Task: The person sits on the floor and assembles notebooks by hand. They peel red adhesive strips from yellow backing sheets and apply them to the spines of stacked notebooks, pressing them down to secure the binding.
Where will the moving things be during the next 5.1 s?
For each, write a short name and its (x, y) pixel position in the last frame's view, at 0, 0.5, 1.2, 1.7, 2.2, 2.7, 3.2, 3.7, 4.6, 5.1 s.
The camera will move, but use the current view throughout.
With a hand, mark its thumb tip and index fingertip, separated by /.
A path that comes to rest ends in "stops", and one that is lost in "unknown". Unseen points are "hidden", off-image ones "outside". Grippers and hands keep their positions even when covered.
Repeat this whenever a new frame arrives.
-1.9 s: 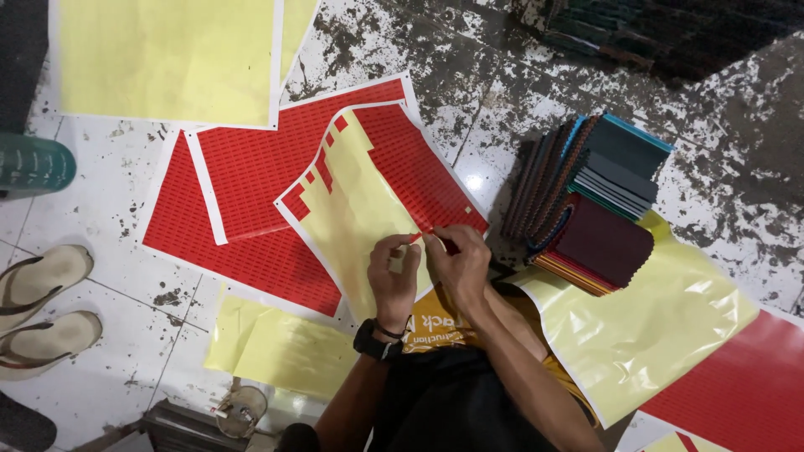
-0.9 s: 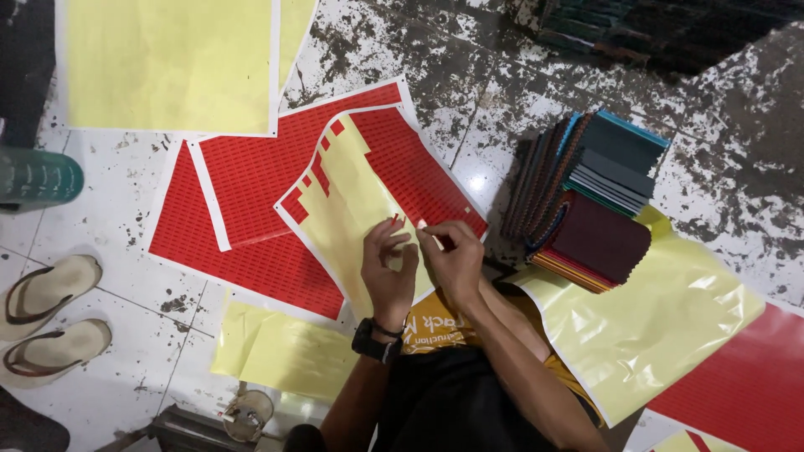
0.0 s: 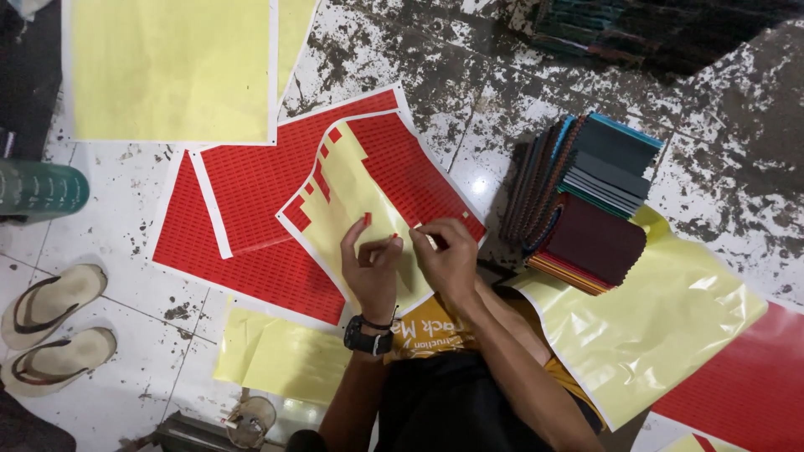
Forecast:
small red sticker: hidden hidden hidden hidden (352, 205) (348, 209) (349, 207) (365, 185) (628, 179) (626, 137)
small red sticker: (367, 217) (365, 210) (353, 204) (348, 204) (361, 204) (357, 208) (358, 206) (375, 185) hidden hidden
small red sticker: (394, 236) (381, 222) (380, 217) (372, 216) (383, 216) (378, 219) (378, 217) (392, 199) hidden hidden
small red sticker: hidden hidden (398, 229) (388, 225) (398, 224) (390, 228) (390, 226) (408, 205) hidden hidden
small red sticker: hidden hidden hidden hidden hidden (376, 275) (373, 271) (429, 259) (581, 227) hidden
left hand: (400, 241)/(361, 220) (402, 238)/(361, 215) (345, 233)/(348, 212) (332, 235)/(337, 212) (339, 235)/(349, 208) (338, 235)/(344, 213) (336, 230)/(347, 211) (351, 211)/(363, 191) (612, 154)/(621, 177) (580, 140)/(585, 126)
right hand: (410, 233)/(416, 228) (412, 228)/(422, 218) (381, 269)/(388, 263) (402, 243)/(396, 233) (375, 273)/(378, 270) (399, 220)/(415, 213) (403, 223)/(413, 219) (395, 265)/(399, 264) (643, 187)/(644, 181) (637, 146)/(631, 143)

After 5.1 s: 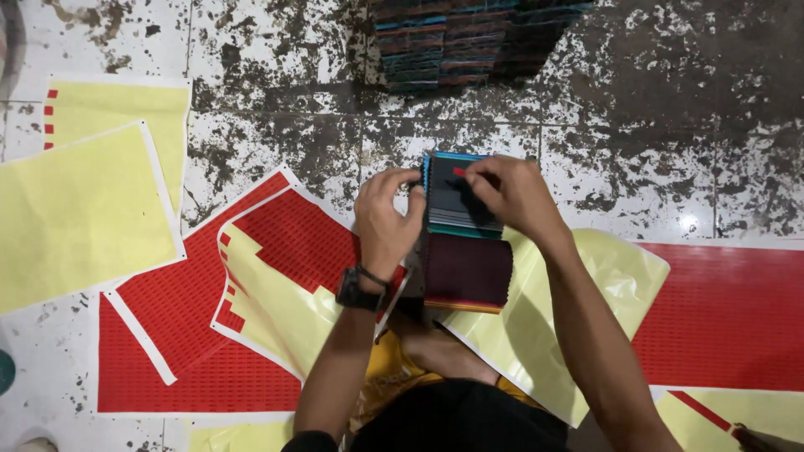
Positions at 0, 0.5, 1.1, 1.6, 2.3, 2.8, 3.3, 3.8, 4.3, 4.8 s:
small red sticker: (460, 172) (443, 170) hidden hidden hidden hidden hidden hidden hidden hidden
small red sticker: hidden hidden hidden hidden hidden hidden hidden hidden (442, 189) (444, 170)
left hand: (418, 190)/(419, 176) (414, 181)/(430, 177) (426, 178)/(439, 175) (406, 188)/(418, 178) (422, 200)/(438, 162) (408, 188)/(428, 171) (419, 179)/(435, 176) (398, 186)/(413, 165) (421, 187)/(439, 165) (406, 185)/(423, 174)
right hand: (470, 178)/(468, 175) (453, 177)/(452, 173) (465, 177)/(466, 163) (459, 174)/(461, 166) (451, 190)/(447, 185) (451, 178)/(449, 175) (463, 177)/(462, 160) (468, 174)/(473, 183) (452, 191)/(449, 187) (451, 174)/(451, 176)

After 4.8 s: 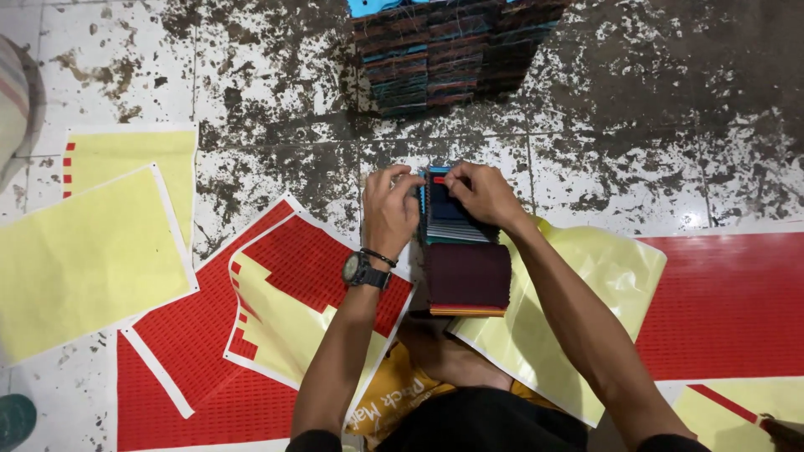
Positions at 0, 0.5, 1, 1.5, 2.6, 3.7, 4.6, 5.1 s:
small red sticker: hidden hidden hidden (413, 228) hidden (427, 209) (440, 181) (439, 179)
small red sticker: hidden hidden hidden (405, 237) hidden (419, 219) hidden hidden
left hand: (404, 198)/(420, 186) (418, 190)/(432, 187) (392, 198)/(414, 178) (425, 192)/(431, 166) (419, 195)/(435, 187) (430, 166)/(443, 155) (423, 194)/(435, 187) (420, 197)/(437, 185)
right hand: (446, 184)/(447, 186) (454, 184)/(450, 172) (457, 178)/(469, 186) (448, 202)/(444, 195) (446, 192)/(450, 180) (445, 212)/(438, 204) (444, 188)/(445, 187) (455, 185)/(460, 177)

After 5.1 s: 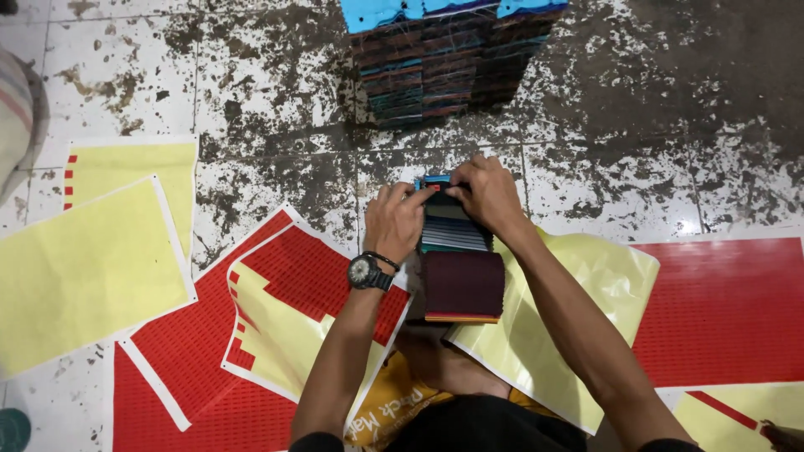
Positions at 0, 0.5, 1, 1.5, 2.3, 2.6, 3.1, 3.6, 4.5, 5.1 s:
small red sticker: hidden hidden hidden (405, 222) (419, 220) (428, 208) (438, 190) (438, 186) stops
left hand: (417, 204)/(433, 192) (421, 203)/(428, 189) (418, 205)/(436, 189) (397, 165)/(436, 186) (424, 185)/(438, 186) (426, 192)/(437, 187) (429, 197)/(433, 184) (428, 195)/(426, 190) (415, 202)/(435, 187) (417, 288)/(419, 284)
right hand: (452, 193)/(456, 185) (449, 196)/(450, 188) (453, 205)/(449, 202) (435, 212)/(429, 207) (425, 222)/(424, 221) (439, 212)/(433, 211) (444, 194)/(439, 189) (442, 191)/(439, 188) (447, 191)/(454, 184) (446, 190)/(453, 185)

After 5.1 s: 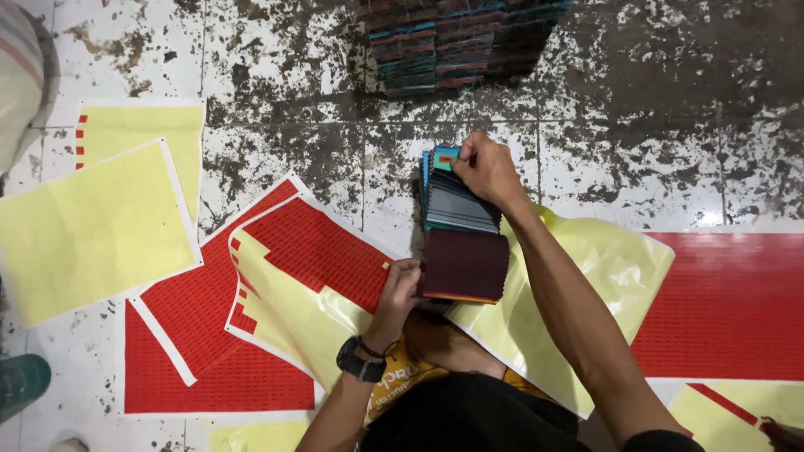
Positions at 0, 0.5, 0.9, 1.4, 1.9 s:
left hand: (418, 266)/(421, 262) (437, 275)/(419, 265) (436, 269)/(416, 266) (434, 267)/(416, 269) (431, 263)/(408, 254)
right hand: (455, 166)/(463, 162) (447, 164)/(458, 158) (467, 231)/(443, 167) (470, 230)/(431, 165) (450, 161)/(451, 147)

